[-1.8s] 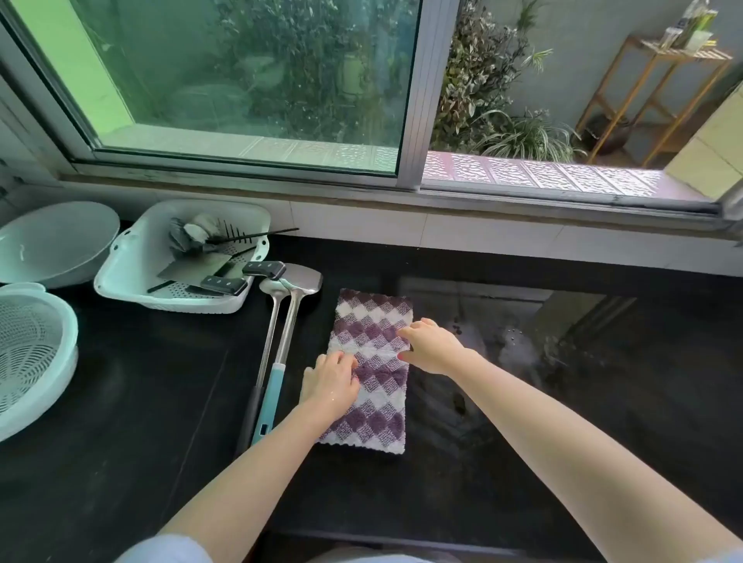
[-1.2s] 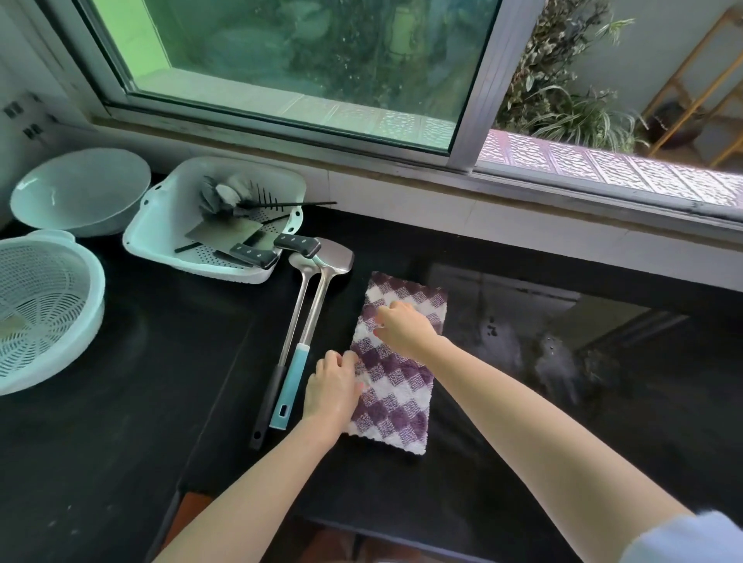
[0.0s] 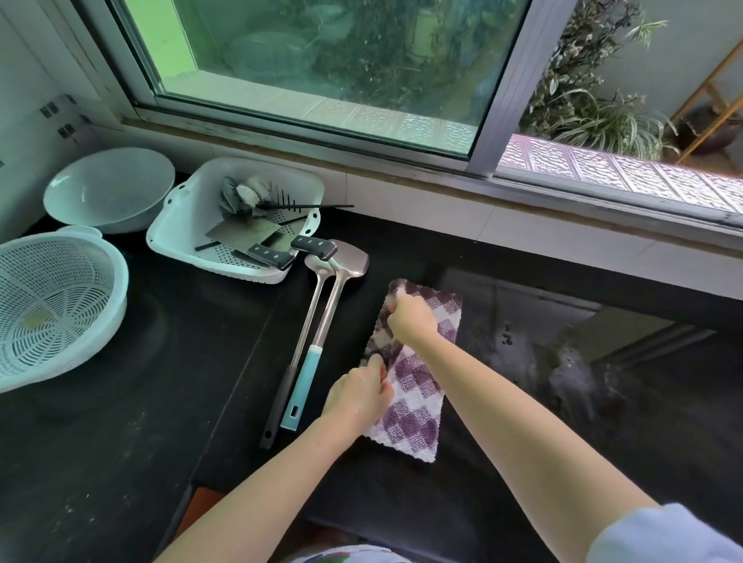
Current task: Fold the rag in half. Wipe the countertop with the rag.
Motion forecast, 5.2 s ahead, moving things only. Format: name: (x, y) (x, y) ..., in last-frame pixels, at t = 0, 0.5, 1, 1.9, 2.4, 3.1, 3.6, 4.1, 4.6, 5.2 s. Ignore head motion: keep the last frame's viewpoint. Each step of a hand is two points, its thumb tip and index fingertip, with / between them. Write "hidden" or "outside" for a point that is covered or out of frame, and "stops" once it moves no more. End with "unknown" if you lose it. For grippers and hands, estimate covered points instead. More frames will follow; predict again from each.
purple and white checkered rag: (409, 369) (406, 364) (433, 371) (426, 369) (424, 371) (424, 378) (427, 403) (461, 412) (475, 391) (486, 351)
left hand: (388, 375)/(382, 369) (459, 382)/(451, 368) (522, 399)/(514, 393) (477, 411)/(466, 393) (452, 416)/(414, 368) (452, 426)/(416, 393) (445, 484)/(426, 434) (512, 450)/(466, 413) (528, 426)/(482, 389) (526, 382)/(493, 338)
right hand: (402, 318)/(397, 311) (465, 308)/(452, 315) (526, 310)/(507, 296) (489, 347)/(490, 323) (406, 345)/(434, 312) (417, 353)/(432, 323) (431, 377)/(436, 348) (455, 383)/(448, 353) (473, 360)/(465, 333) (483, 319)/(484, 295)

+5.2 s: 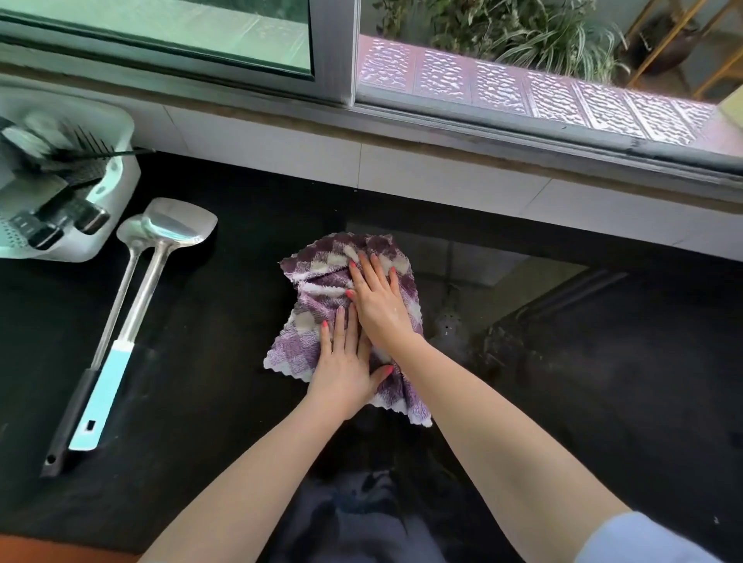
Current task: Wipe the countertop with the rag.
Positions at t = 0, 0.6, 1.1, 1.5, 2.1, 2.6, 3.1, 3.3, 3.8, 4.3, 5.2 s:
purple and white checkered rag: (352, 325) (351, 348) (345, 403) (366, 423) (388, 360) (405, 321) (407, 347) (405, 375) (406, 417) (436, 372) (449, 378)
left hand: (391, 358)/(360, 309) (387, 399)/(365, 344) (388, 470)/(363, 404) (415, 487)/(381, 422) (427, 410)/(406, 350) (439, 370)/(420, 315) (437, 402)/(423, 342) (432, 432)/(420, 371) (402, 490)/(401, 457) (456, 428)/(446, 389) (467, 434)/(462, 394)
right hand: (350, 286)/(356, 257) (353, 314)/(364, 282) (349, 369)/(356, 333) (370, 389)/(368, 353) (394, 323)/(395, 293) (415, 287)/(420, 260) (420, 315)/(427, 285) (418, 339)/(424, 308) (419, 390)/(420, 364) (456, 335)/(447, 317) (463, 347)/(455, 317)

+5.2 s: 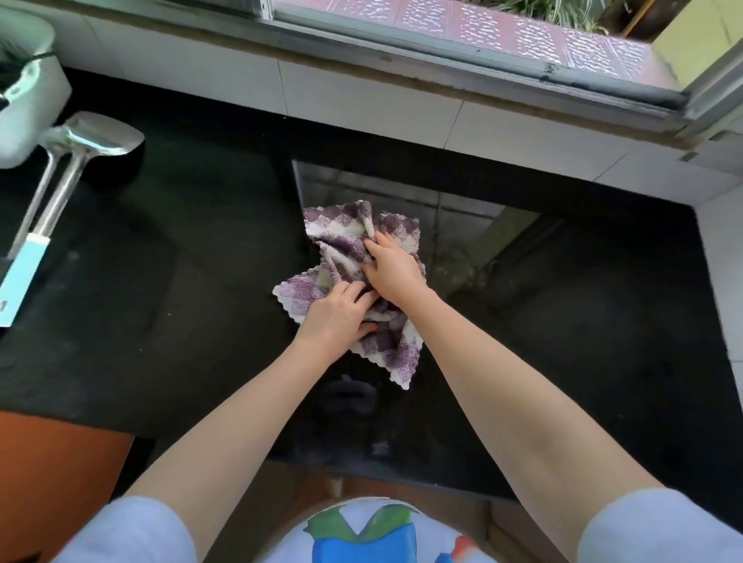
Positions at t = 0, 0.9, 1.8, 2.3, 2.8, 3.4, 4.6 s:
purple and white checkered rag: (356, 288) (365, 355) (389, 299) (408, 259) (418, 292) (407, 355) (464, 273)
left hand: (368, 337)/(367, 301) (380, 449)/(370, 395) (430, 356)/(413, 289) (431, 321)/(426, 252) (441, 361)/(436, 290) (439, 441)/(434, 360) (499, 339)/(486, 268)
right hand: (370, 258)/(368, 234) (374, 332)/(360, 309) (402, 267)/(386, 242) (425, 236)/(425, 200) (438, 270)/(439, 233) (428, 328)/(420, 295) (476, 249)/(468, 214)

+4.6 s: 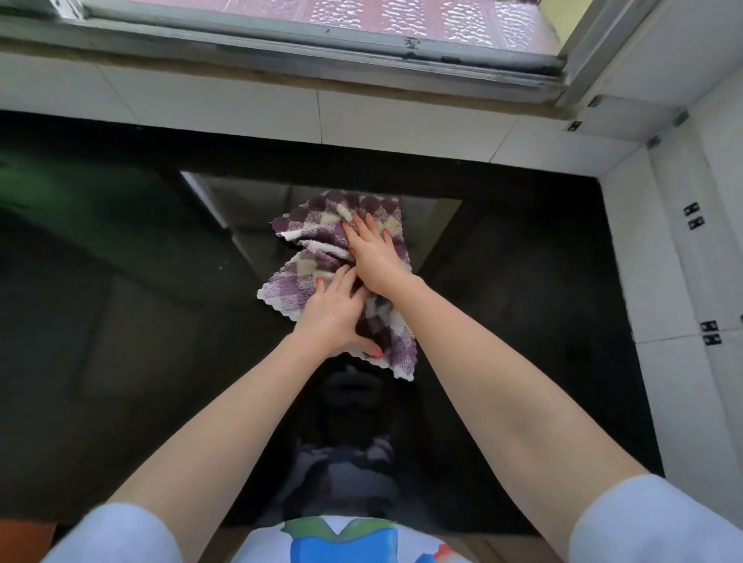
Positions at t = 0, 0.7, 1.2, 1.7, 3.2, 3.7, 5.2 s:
purple and white checkered rag: (346, 280) (355, 285) (360, 349) (358, 381) (423, 270) (434, 310) (461, 329)
left hand: (383, 350)/(369, 272) (389, 359)/(374, 280) (382, 438)/(377, 345) (384, 479)/(384, 384) (464, 339)/(443, 260) (458, 386)/(454, 304) (511, 411)/(489, 324)
right hand: (362, 252)/(350, 214) (377, 265)/(377, 219) (386, 327)/(388, 277) (387, 356)/(382, 310) (437, 251)/(436, 206) (451, 294)/(459, 247) (477, 302)/(468, 262)

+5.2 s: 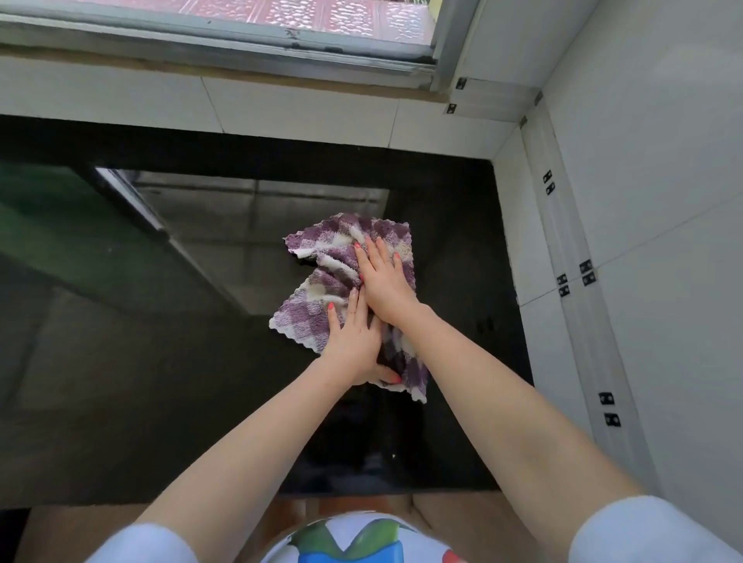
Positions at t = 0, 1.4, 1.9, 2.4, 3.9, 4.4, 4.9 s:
purple and white checkered rag: (354, 302) (368, 312) (360, 370) (378, 343) (422, 270) (418, 334) (398, 364)
left hand: (398, 375)/(380, 295) (403, 398)/(390, 313) (409, 454)/(392, 373) (444, 422)/(411, 344) (441, 341)/(433, 269) (407, 403)/(425, 340) (336, 372)/(385, 367)
right hand: (372, 276)/(362, 239) (386, 293)/(387, 247) (385, 346)/(369, 303) (395, 321)/(380, 282) (431, 241)/(446, 216) (429, 304)/(465, 282) (409, 343)/(457, 341)

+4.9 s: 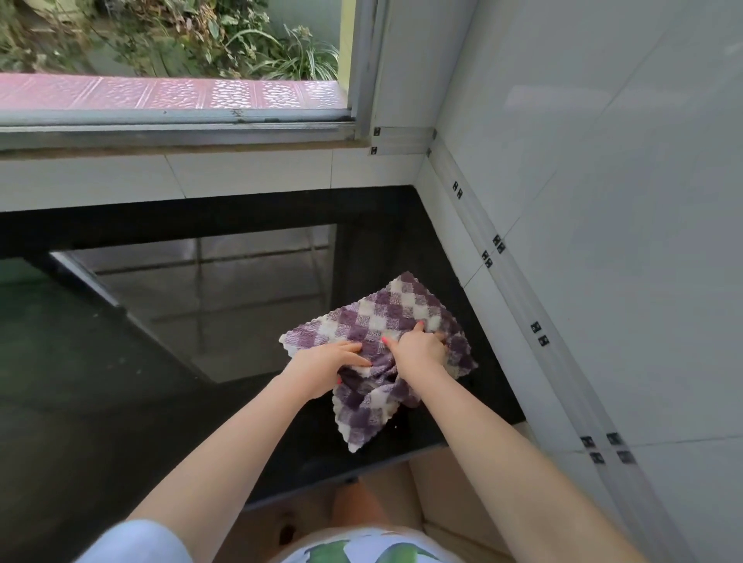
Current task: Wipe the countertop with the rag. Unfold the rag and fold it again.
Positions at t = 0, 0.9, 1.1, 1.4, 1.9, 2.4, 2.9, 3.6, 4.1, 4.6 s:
purple and white checkered rag: (381, 354) (378, 358) (364, 366) (354, 368) (353, 366) (292, 373) (146, 402) outside outside outside
left hand: (331, 371)/(371, 357) (325, 348)/(342, 334) (316, 343)/(335, 332) (319, 328)/(322, 320) (347, 340)/(329, 309) (268, 350)/(270, 314) (139, 380)/(148, 331) outside outside outside
right hand: (386, 336)/(423, 327) (407, 396)/(421, 382) (378, 410)/(398, 401) (358, 411)/(377, 408) (363, 445)/(335, 388) (260, 463)/(248, 392) (51, 509)/(85, 423) outside outside outside

